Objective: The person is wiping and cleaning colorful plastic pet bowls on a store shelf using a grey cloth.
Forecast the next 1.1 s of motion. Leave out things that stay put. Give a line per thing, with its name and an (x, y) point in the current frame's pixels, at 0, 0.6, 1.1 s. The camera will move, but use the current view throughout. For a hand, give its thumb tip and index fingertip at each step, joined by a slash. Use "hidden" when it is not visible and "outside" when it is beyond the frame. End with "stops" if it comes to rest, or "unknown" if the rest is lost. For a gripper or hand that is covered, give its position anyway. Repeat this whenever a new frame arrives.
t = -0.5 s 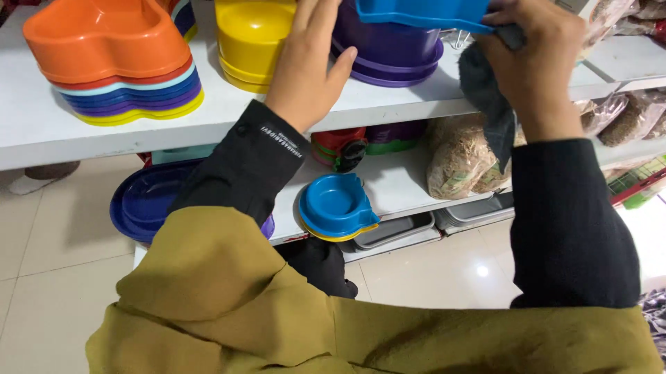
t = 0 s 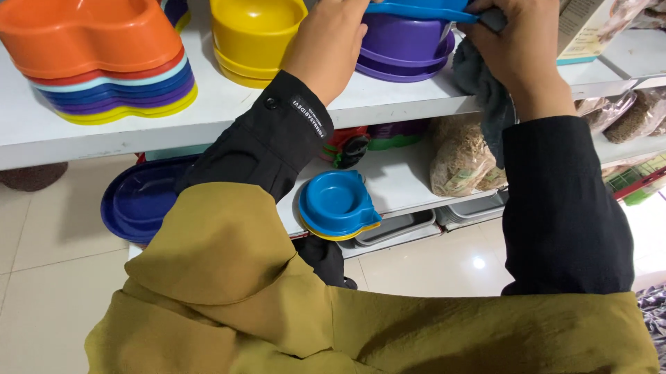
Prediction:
blue plastic pet bowl: (419, 7) (416, 21) (425, 10)
left hand: (362, 26)/outside (364, 43)/(364, 34) (370, 9)/(366, 6)
right hand: (464, 25)/(473, 12) (461, 53)/(470, 28) (472, 26)/(487, 19)

